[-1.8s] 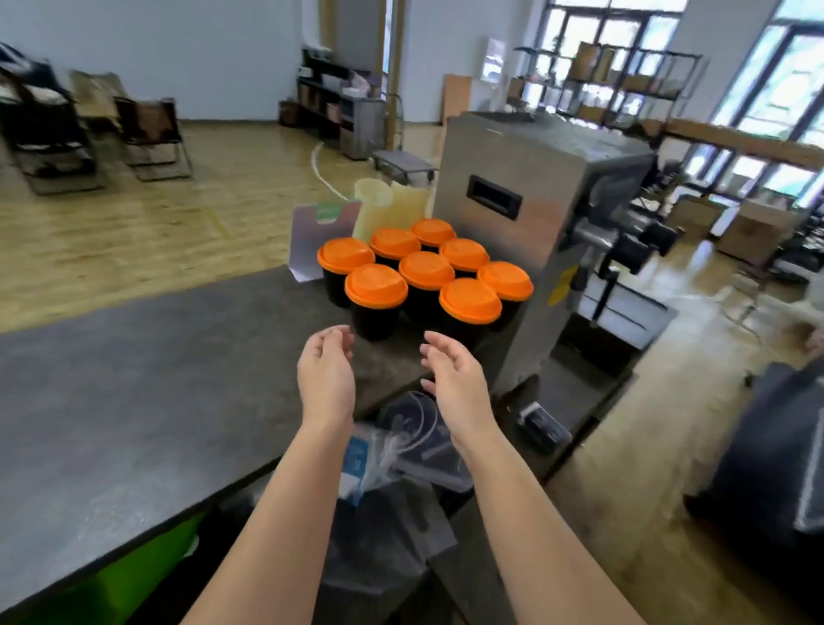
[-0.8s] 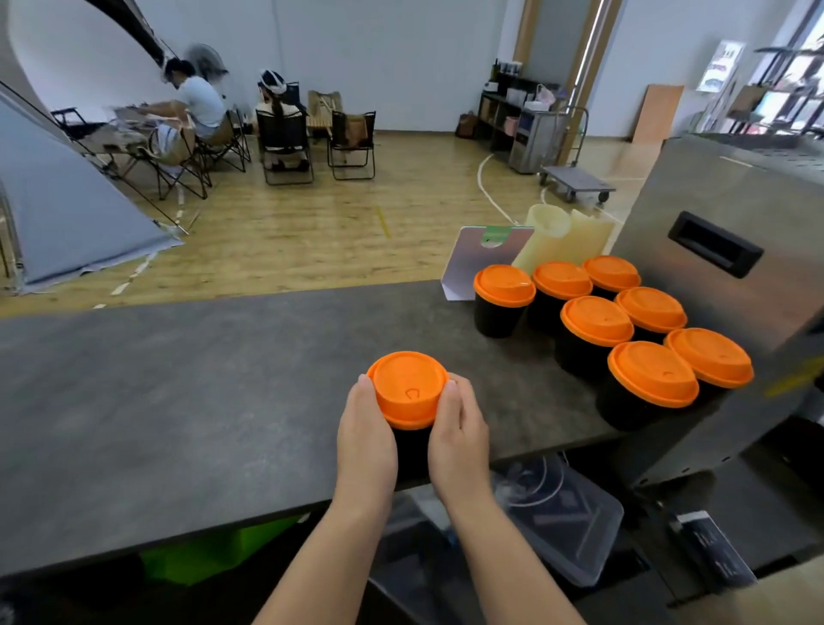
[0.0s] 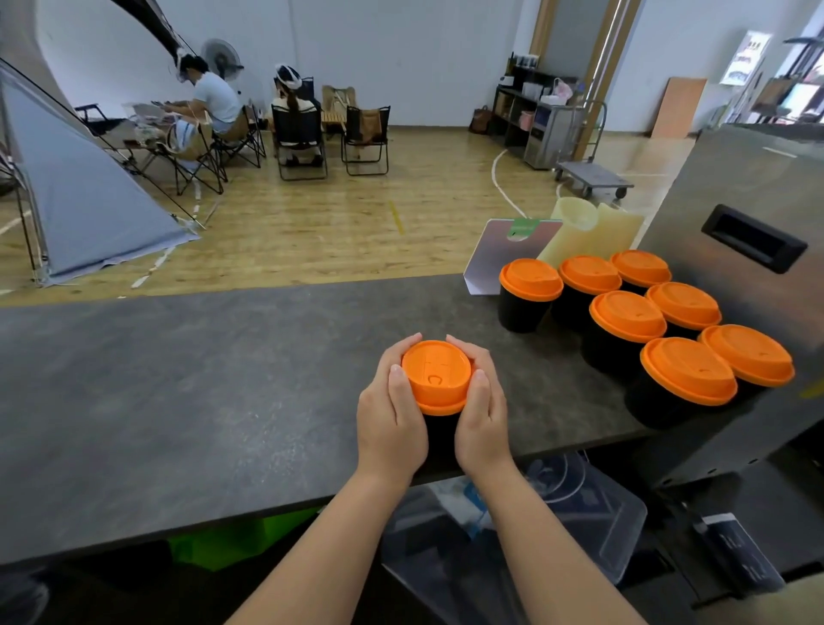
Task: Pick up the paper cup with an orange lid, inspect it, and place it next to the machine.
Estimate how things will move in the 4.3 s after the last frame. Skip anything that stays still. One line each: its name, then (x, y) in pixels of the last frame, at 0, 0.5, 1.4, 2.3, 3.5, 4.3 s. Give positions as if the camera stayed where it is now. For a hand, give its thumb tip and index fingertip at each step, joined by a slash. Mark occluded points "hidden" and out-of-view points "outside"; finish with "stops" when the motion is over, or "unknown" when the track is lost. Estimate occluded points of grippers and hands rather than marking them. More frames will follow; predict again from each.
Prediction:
black paper cup with orange lid: (436, 392) (424, 390) (425, 392) (404, 387) (330, 433) outside
left hand: (400, 361)/(419, 336) (391, 329)/(384, 336) (404, 360)/(410, 335) (386, 363)/(384, 337) (313, 444)/(287, 385) outside
right hand: (473, 364)/(452, 339) (465, 365)/(455, 362) (455, 357)/(431, 335) (426, 361)/(415, 336) (372, 368)/(342, 374) outside

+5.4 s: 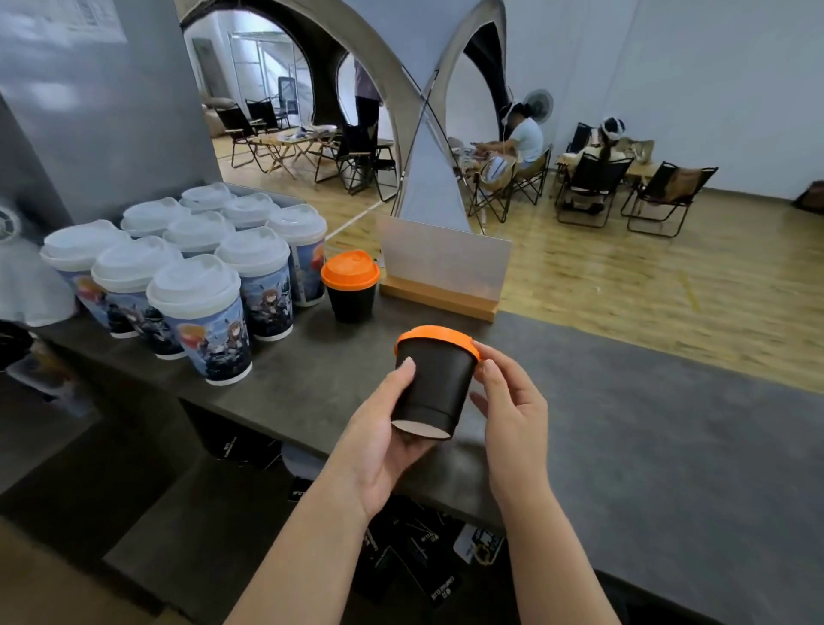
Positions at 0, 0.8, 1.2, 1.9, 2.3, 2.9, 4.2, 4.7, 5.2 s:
black paper cup with orange lid: (433, 380) (320, 323) (316, 321) (311, 315) (311, 315) hidden hidden hidden hidden
left hand: (421, 369)/(431, 369) (327, 350)/(289, 303) (325, 357)/(293, 311) (305, 392)/(284, 329) (392, 391)/(399, 353) outside outside outside outside
right hand: (487, 363)/(469, 345) (342, 304)/(352, 296) (340, 303)/(348, 297) (371, 315)/(369, 310) (489, 398)/(468, 380) outside outside outside outside

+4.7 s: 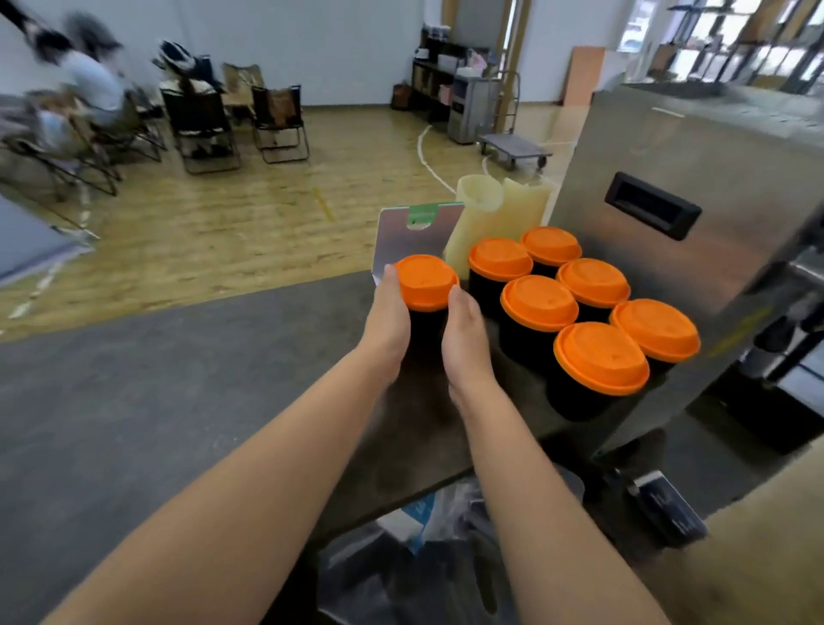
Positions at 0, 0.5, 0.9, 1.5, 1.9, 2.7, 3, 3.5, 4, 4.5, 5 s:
black paper cup with orange lid: (426, 298) (248, 414) (183, 446) (183, 443) (185, 440) (172, 436) (168, 439) (162, 442) (165, 443) (131, 452) (177, 432)
left hand: (389, 262)/(404, 272) (168, 393)/(218, 362) (92, 434)/(109, 381) (105, 433)/(134, 392) (111, 377)/(144, 393) (95, 436)/(135, 382) (96, 393)/(104, 392) (61, 429)/(112, 385) (82, 433)/(109, 391) outside/(100, 404) (104, 431)/(104, 388)
right hand: (455, 284)/(451, 281) (289, 400)/(280, 357) (217, 417)/(205, 376) (203, 413)/(200, 375) (205, 397)/(209, 399) (176, 411)/(189, 369) (212, 394)/(199, 411) (185, 396)/(177, 367) (188, 408)/(171, 377) (94, 502)/(159, 380) (211, 396)/(184, 399)

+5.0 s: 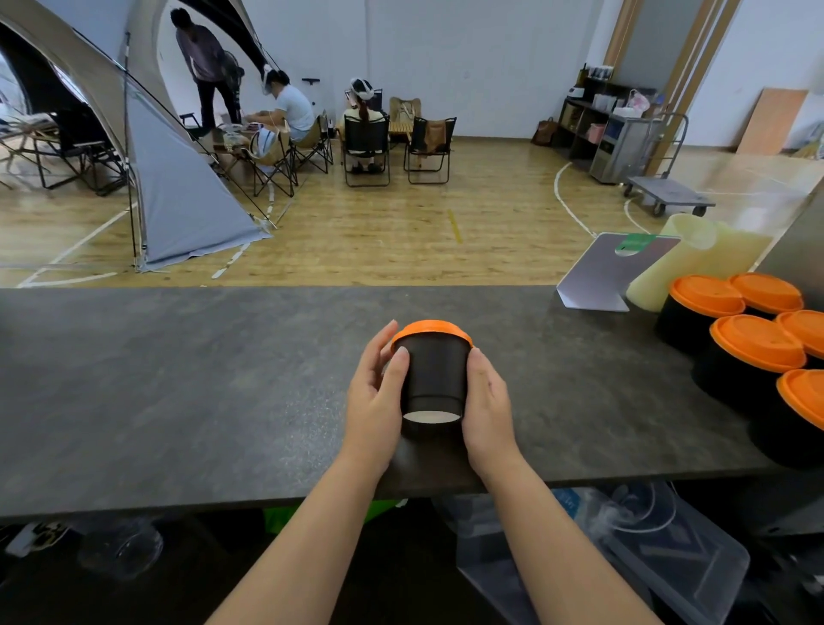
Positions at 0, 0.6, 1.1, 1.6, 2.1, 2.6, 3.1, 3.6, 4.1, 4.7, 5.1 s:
black paper cup with orange lid: (433, 371) (419, 362) (425, 362) (418, 360) (232, 423) outside outside outside outside outside hidden
left hand: (402, 354)/(401, 326) (411, 347)/(390, 326) (394, 351)/(405, 340) (365, 344)/(383, 346) (175, 429)/(191, 381) outside outside outside outside outside outside
right hand: (471, 349)/(442, 348) (449, 360)/(454, 341) (459, 360)/(459, 343) (434, 373)/(442, 332) (262, 415)/(259, 380) outside outside outside outside outside outside

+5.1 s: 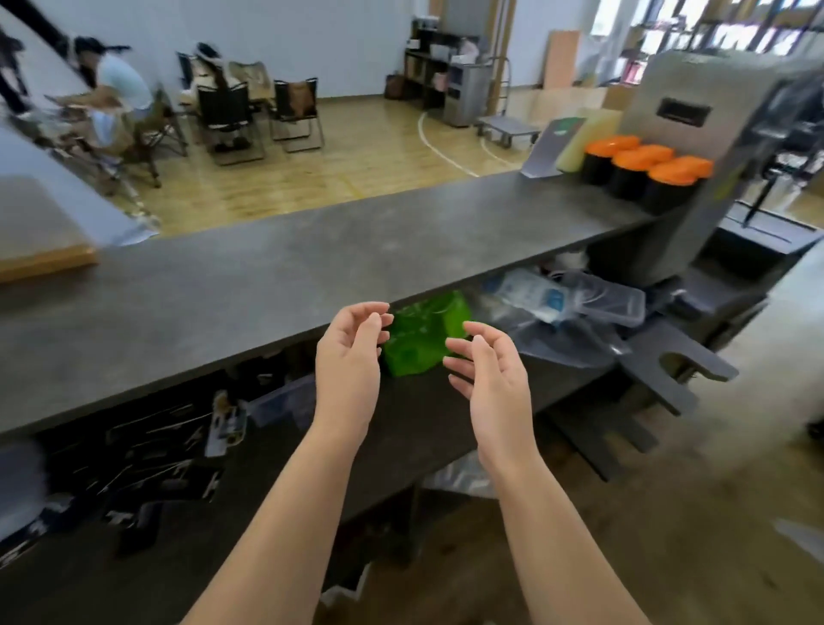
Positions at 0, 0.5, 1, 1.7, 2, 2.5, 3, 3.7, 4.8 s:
black paper cup with orange lid: (669, 186) (669, 186) (669, 186) (667, 184) (636, 183) (549, 201) (554, 194) (546, 199) (529, 203)
left hand: (370, 315)/(390, 307) (600, 248)/(619, 243) (635, 198)/(648, 194) (660, 168)/(655, 170) (626, 168)/(629, 167) (528, 184)/(536, 185) (542, 180)/(537, 172) (523, 175)/(524, 178) (515, 174)/(505, 181)
right hand: (476, 337)/(462, 322) (734, 263)/(719, 251) (714, 213)/(705, 205) (693, 182)/(685, 181) (660, 175)/(649, 182) (566, 189)/(560, 191) (567, 178)/(553, 169) (562, 180)/(555, 189) (545, 184)/(543, 187)

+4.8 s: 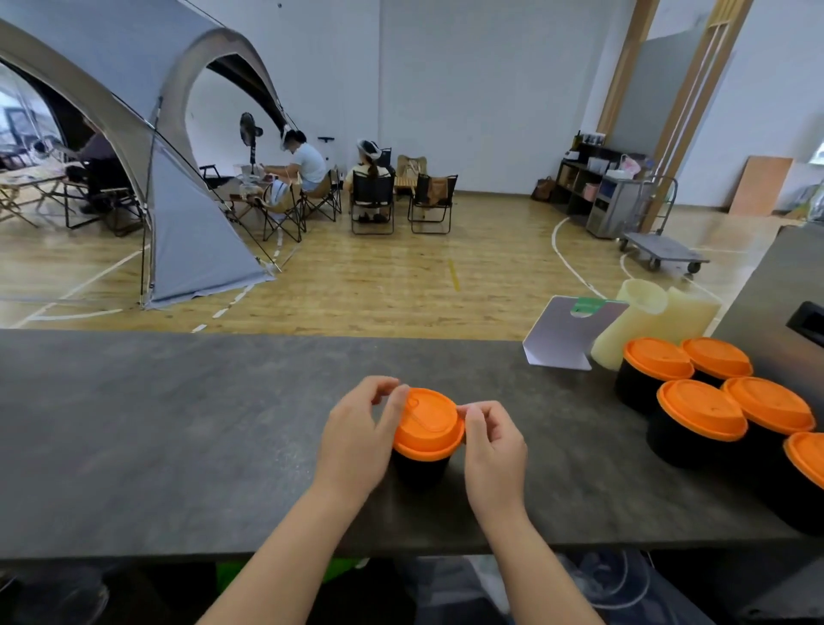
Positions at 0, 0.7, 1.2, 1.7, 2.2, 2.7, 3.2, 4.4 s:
black paper cup with orange lid: (424, 436) (416, 433) (416, 431) (168, 501) outside outside outside outside
left hand: (402, 385)/(402, 385) (379, 408)/(398, 382) (376, 407)/(394, 387) (128, 483)/(129, 424) outside outside outside outside
right hand: (469, 411)/(455, 418) (451, 413)/(433, 385) (447, 416)/(433, 388) (255, 430)/(221, 451) outside outside outside outside

